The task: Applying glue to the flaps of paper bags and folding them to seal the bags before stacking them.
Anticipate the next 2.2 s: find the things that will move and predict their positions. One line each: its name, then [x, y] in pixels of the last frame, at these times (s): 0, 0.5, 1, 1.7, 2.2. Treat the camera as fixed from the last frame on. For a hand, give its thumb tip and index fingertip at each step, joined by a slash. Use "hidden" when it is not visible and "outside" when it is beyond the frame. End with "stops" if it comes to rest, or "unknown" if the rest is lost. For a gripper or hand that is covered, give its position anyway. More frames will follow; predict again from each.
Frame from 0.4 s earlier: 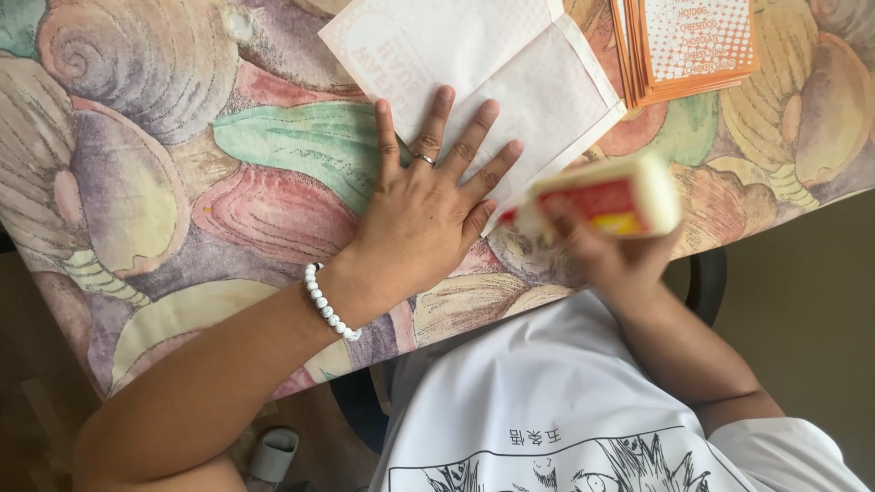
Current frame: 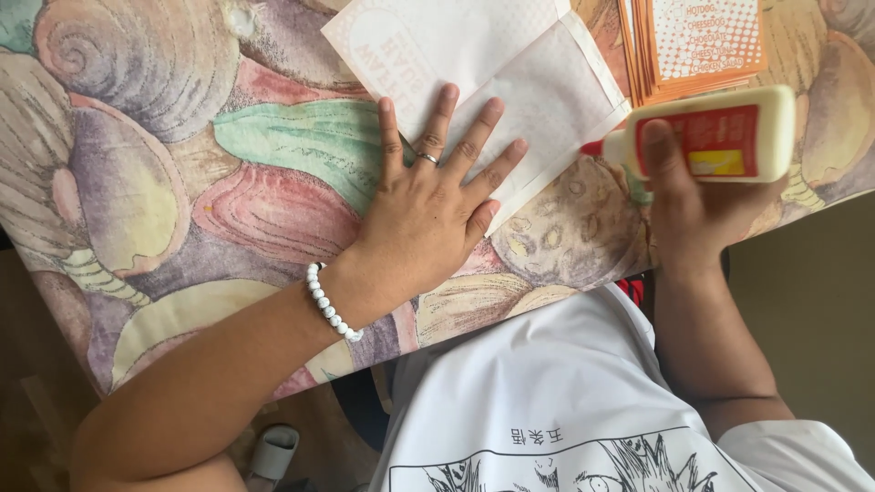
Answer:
white glue bottle with red cap: [700, 139] [708, 137] [751, 109] [791, 81] [832, 76]
white paper bag sheet: [481, 90] [479, 87] [484, 86] [532, 157] [551, 201]
left hand: [500, 206]/[530, 140] [499, 207]/[530, 140] [497, 206]/[529, 142] [494, 250]/[530, 242] [503, 250]/[526, 256]
right hand: [655, 115]/[695, 126] [654, 120]/[684, 127] [695, 89]/[717, 102] [770, 80]/outside [601, 195]/[664, 74]

